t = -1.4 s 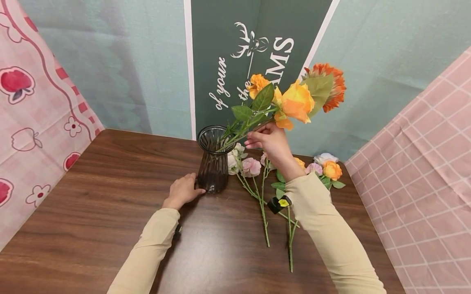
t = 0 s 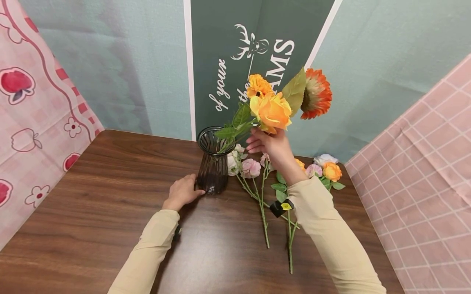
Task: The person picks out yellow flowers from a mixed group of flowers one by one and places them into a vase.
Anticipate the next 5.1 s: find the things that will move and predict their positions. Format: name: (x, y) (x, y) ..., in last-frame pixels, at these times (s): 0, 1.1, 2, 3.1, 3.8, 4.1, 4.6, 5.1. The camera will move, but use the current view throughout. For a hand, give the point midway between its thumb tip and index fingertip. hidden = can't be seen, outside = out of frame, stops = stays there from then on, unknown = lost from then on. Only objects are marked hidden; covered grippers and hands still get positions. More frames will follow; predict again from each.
large open yellow rose: (261, 119) (249, 126) (242, 132) stops
yellow-orange rose: (297, 168) (297, 168) (297, 168) (297, 168) (297, 168) (297, 168) (297, 168) (288, 191)
right hand: (256, 130) (242, 142) (247, 147) (281, 165) (294, 187) (296, 198) (293, 211) (294, 212)

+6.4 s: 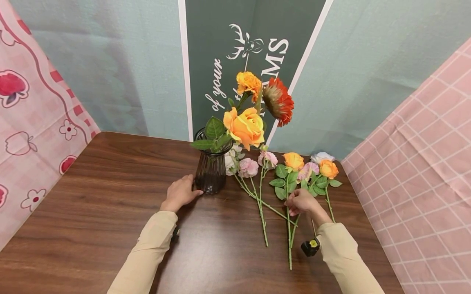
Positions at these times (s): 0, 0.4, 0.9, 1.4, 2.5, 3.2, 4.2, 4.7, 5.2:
yellow-orange rose: (288, 184) (288, 182) (290, 179) (292, 177) (304, 171) (309, 165) (312, 152) (312, 143) (318, 131)
right hand: (292, 206) (293, 204) (294, 201) (295, 196) (303, 186) (305, 178) (305, 161) (306, 153) (308, 139)

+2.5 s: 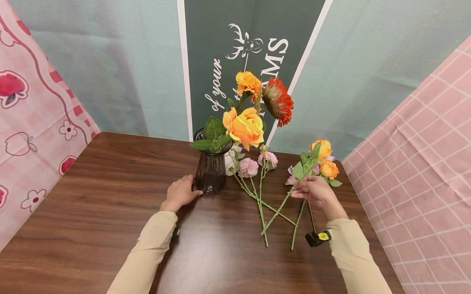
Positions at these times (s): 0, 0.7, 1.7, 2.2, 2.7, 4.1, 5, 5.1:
yellow-orange rose: (304, 171) (309, 165) (312, 152) (312, 143) (318, 131) (311, 105) (299, 109) (298, 110)
right hand: (303, 186) (305, 178) (305, 161) (306, 153) (308, 139) (285, 120) (268, 128) (267, 129)

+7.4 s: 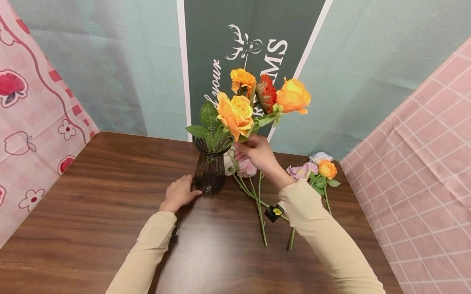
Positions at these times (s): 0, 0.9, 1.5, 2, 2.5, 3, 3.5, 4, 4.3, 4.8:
right hand: (238, 145) (240, 146) (250, 149) (265, 158) (289, 171) (305, 185) (309, 199) (309, 206) stops

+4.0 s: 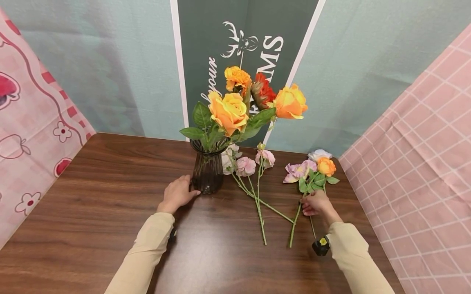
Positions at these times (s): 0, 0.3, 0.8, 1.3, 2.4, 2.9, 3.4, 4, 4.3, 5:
small yellow-orange rose: (315, 180) (315, 180) (315, 181) (315, 182) (318, 179) (320, 171) (317, 168) (316, 165) (316, 165) (311, 168)
right hand: (308, 205) (307, 204) (308, 204) (310, 205) (311, 199) (313, 193) (312, 187) (309, 180) (307, 178) (301, 178)

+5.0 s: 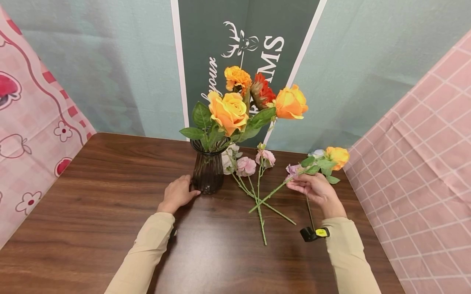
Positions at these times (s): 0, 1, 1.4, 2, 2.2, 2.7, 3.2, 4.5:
small yellow-orange rose: (311, 167) (311, 159) (312, 152) (314, 140) (315, 136) (314, 129) (311, 126) (307, 122)
right hand: (301, 178) (300, 169) (301, 161) (302, 150) (301, 146) (297, 137) (296, 132) (284, 126)

